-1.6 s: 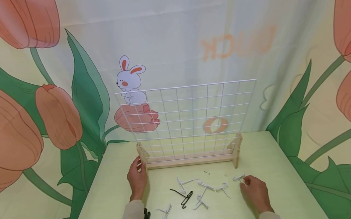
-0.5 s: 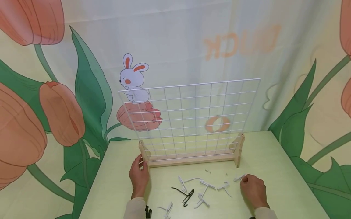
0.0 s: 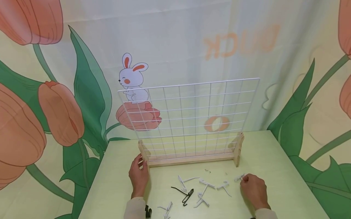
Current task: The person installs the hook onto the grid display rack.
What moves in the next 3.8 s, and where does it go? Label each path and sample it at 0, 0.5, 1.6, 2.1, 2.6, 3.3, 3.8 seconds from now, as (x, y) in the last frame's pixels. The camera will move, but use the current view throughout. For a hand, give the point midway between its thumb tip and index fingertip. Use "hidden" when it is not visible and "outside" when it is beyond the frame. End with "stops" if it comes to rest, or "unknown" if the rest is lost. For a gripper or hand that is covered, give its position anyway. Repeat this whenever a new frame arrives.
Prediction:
white display hook: (240, 178) (241, 176) (239, 162) (240, 148) (240, 132) (241, 119) (236, 112)
right hand: (238, 176) (239, 172) (239, 157) (240, 146) (239, 132) (239, 120) (234, 114)

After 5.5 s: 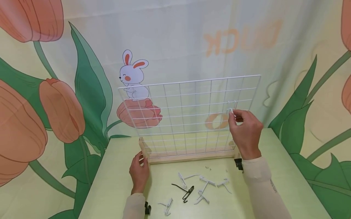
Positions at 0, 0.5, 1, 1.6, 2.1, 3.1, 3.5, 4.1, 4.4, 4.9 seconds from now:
right hand: (228, 112) (230, 117) (230, 128) (226, 143) (225, 157) (222, 176) stops

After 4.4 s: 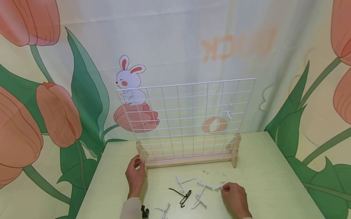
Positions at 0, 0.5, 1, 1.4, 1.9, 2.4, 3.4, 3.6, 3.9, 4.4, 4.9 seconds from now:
white display hook: (220, 187) (220, 186) (219, 185) (220, 180) (219, 170) (216, 158) (206, 132) (205, 126) (202, 120) (201, 115) (201, 113)
right hand: (219, 183) (219, 182) (219, 179) (219, 173) (218, 164) (215, 154) (206, 131) (205, 126) (202, 120) (201, 114) (199, 113)

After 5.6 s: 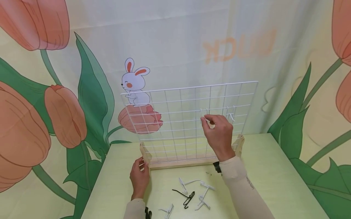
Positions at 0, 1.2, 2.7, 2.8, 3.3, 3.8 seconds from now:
right hand: (201, 117) (205, 132) (209, 170) (210, 171) (210, 177) (209, 181)

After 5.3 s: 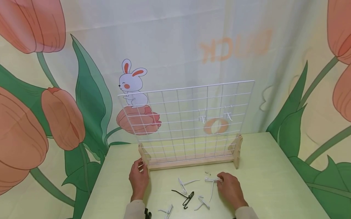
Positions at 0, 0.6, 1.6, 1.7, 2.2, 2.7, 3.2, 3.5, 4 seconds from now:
right hand: (214, 173) (208, 182) (211, 184) (213, 184) (218, 181) (219, 179) (215, 178) (217, 178) (219, 179)

